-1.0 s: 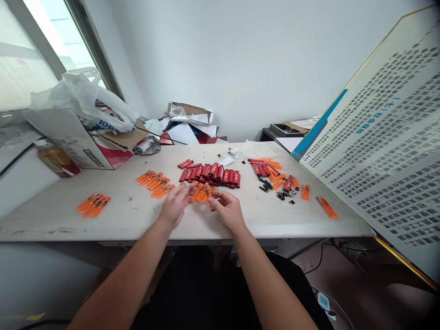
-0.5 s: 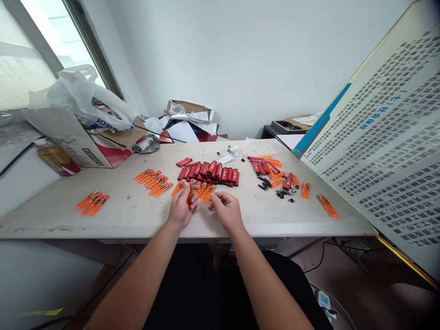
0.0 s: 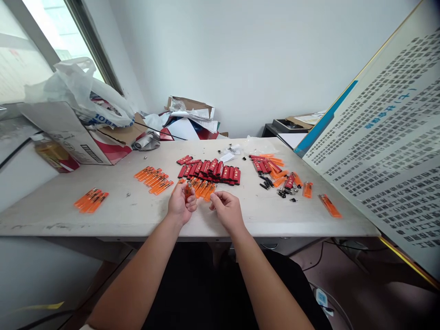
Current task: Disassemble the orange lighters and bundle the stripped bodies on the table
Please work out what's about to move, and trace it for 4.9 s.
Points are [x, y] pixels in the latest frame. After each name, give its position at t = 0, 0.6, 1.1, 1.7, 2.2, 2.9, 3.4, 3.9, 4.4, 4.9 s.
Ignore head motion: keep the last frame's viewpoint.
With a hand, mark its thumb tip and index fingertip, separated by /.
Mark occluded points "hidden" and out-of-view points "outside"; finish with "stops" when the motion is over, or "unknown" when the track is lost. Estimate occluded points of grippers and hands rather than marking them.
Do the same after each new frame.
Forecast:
orange lighter: [188, 192] [188, 192] [181, 191] [148, 172] hidden hidden hidden hidden hidden hidden
orange lighter: [209, 192] [209, 192] [209, 192] [216, 187] [206, 194] [195, 197] [193, 194] [192, 195] [192, 193] [160, 200]
left hand: [187, 183]/[193, 191] [187, 181]/[193, 191] [179, 182]/[185, 190] [164, 175]/[161, 176] [209, 187]/[213, 191] [194, 183]/[203, 190] [195, 183]/[200, 192] [190, 180]/[199, 192] [191, 183]/[196, 193] [166, 202]/[168, 196]

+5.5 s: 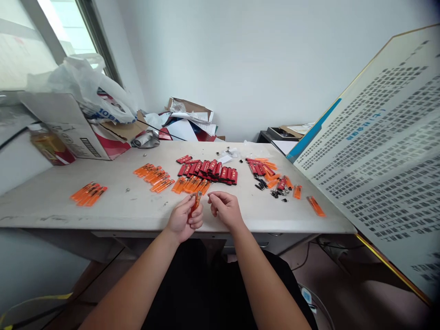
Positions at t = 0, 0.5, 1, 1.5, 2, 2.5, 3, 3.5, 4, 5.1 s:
orange lighter: [196, 203] [208, 200] [210, 201] [211, 200] [210, 199] [209, 206] [208, 207] [207, 201] [207, 198] hidden
left hand: [197, 197]/[199, 199] [207, 197]/[207, 191] [209, 198]/[209, 192] [210, 199]/[210, 194] [209, 198]/[209, 193] [207, 191]/[214, 201] [211, 195]/[209, 206] [205, 192]/[206, 201] [201, 188]/[207, 197] unknown
right hand: [210, 194]/[208, 198] [210, 199]/[207, 204] [211, 200]/[209, 207] [213, 201]/[213, 210] [212, 200]/[212, 206] [210, 204]/[210, 210] [209, 205]/[205, 206] [210, 198]/[207, 198] [217, 193]/[216, 194] [215, 195]/[215, 196]

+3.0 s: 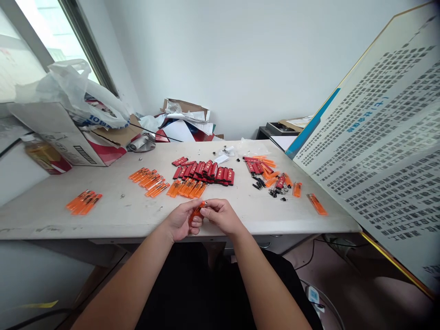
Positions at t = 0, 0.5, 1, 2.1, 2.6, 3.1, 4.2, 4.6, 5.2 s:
orange lighter: [197, 214] [196, 208] [196, 204] hidden [98, 202] [97, 206] stops
orange lighter: [200, 191] [200, 191] [200, 191] [200, 191] [201, 189] [210, 192] [196, 195] stops
left hand: [204, 198]/[202, 210] [198, 196]/[200, 205] [194, 192]/[200, 201] unknown
right hand: [201, 210]/[198, 210] [203, 202]/[201, 202] [210, 196]/[209, 197] [208, 198]/[209, 199] [202, 191]/[204, 194] [206, 198]/[208, 197] [215, 201]/[215, 204] stops

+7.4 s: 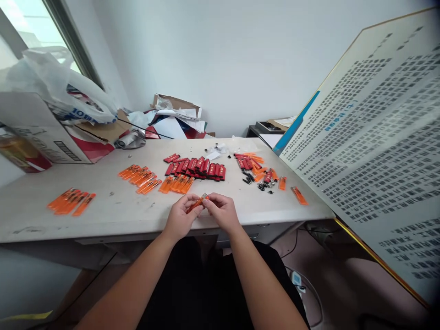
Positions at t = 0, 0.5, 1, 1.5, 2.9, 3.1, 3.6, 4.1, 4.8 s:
orange lighter: [197, 203] [200, 204] [202, 203] [203, 202] [191, 200] [182, 198] [161, 211] [153, 222] [123, 200]
left hand: [205, 206]/[199, 201] [207, 207]/[201, 202] [206, 208]/[206, 191] [210, 203]/[211, 193] [194, 200]/[198, 187] [185, 195]/[189, 185] [165, 206]/[172, 196] [155, 227]/[165, 214] [122, 192]/[128, 187]
right hand: [204, 200]/[203, 202] [208, 199]/[204, 204] [209, 199]/[207, 207] [213, 197]/[208, 204] [215, 192]/[215, 196] [213, 193]/[214, 196] [212, 193]/[212, 188] [212, 194]/[212, 191] [149, 226]/[147, 211]

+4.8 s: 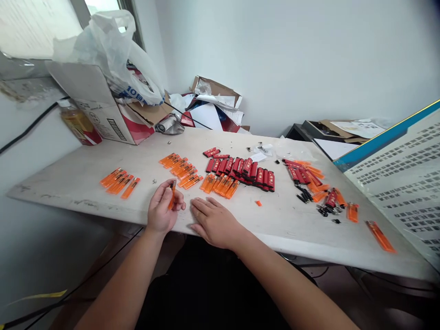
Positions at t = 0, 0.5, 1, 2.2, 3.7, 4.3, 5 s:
orange lighter: [171, 196] [251, 217] [273, 230] outside outside outside [266, 208]
left hand: [172, 188]/[176, 181] [253, 213]/[255, 209] [280, 235]/[279, 227] outside outside outside [272, 217]/[276, 210]
right hand: [192, 228]/[189, 209] [262, 234]/[254, 214] [285, 236]/[279, 223] outside outside outside [276, 208]/[273, 209]

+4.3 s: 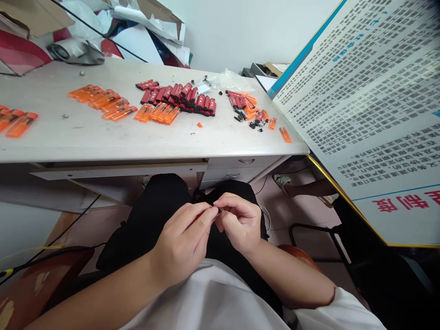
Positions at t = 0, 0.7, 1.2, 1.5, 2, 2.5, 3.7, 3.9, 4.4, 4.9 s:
orange lighter: [212, 212] [196, 114] [191, 118] [190, 117] [192, 120] [185, 120] [177, 115] stops
left hand: [205, 220]/[221, 209] [200, 119]/[205, 114] [194, 119]/[197, 116] [193, 120]/[198, 115] [194, 122]/[201, 115] [189, 115]/[190, 115] [187, 118]/[178, 113] stops
right hand: [220, 210]/[213, 206] [205, 114]/[204, 116] [200, 117]/[198, 113] [198, 117]/[197, 114] [199, 121]/[197, 117] [207, 117]/[205, 114] [197, 147]/[193, 139] [203, 151]/[198, 142] [207, 156]/[205, 152] [209, 154]/[206, 155]

